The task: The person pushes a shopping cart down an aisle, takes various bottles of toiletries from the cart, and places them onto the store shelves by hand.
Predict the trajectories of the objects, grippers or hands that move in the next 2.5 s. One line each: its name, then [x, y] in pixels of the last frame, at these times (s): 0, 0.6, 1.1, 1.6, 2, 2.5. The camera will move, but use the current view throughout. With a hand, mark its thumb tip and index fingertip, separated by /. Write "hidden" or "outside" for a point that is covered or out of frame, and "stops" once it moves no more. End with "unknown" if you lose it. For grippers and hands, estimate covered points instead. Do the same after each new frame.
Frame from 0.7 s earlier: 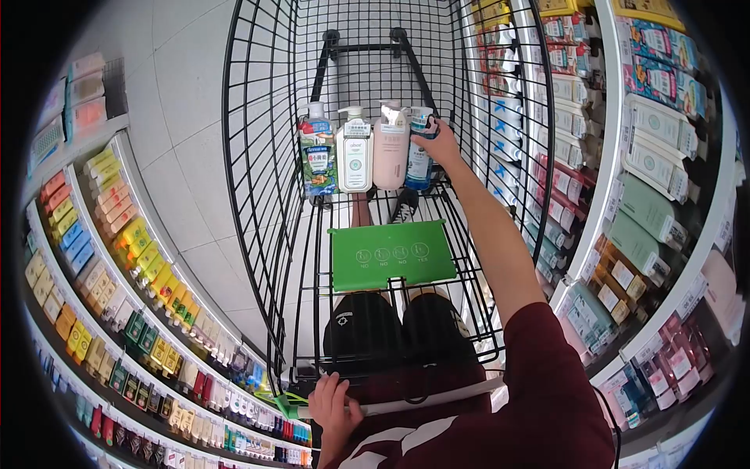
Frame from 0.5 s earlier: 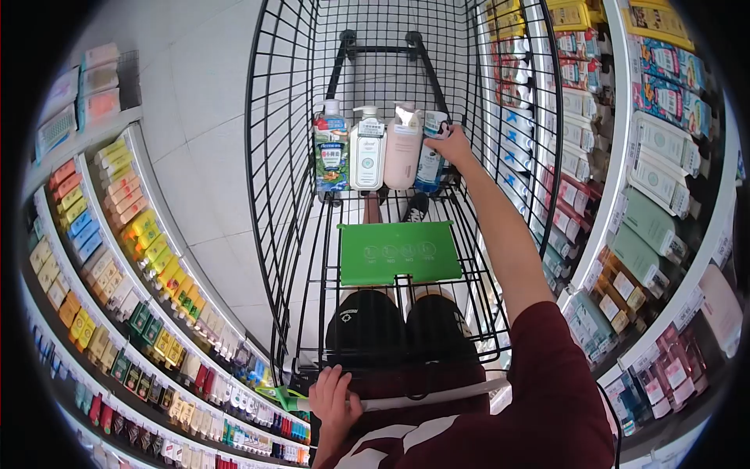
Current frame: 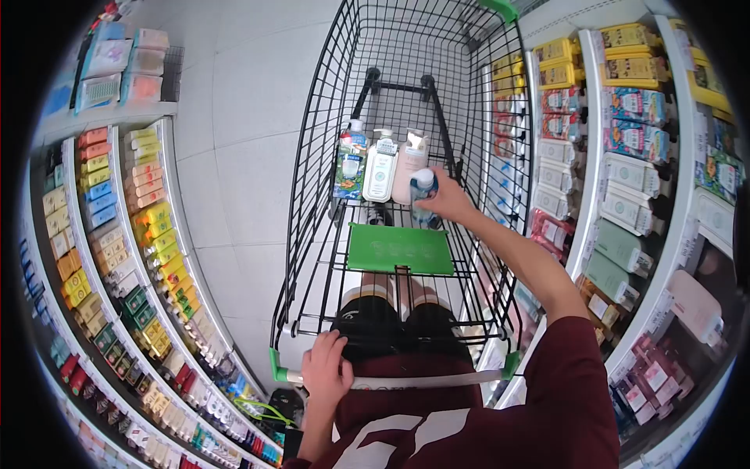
blue shampoo bottle: [425, 200] [532, 383] [545, 466] outside outside outside
left hand: [342, 361]/[343, 339] [340, 343]/[341, 323] [328, 324]/[330, 304] [335, 326]/[343, 307] outside/[541, 458] outside
right hand: [419, 205]/[428, 174] [512, 406]/[556, 360] outside/[569, 453] outside/[556, 467] outside/[562, 468] outside/[572, 464]

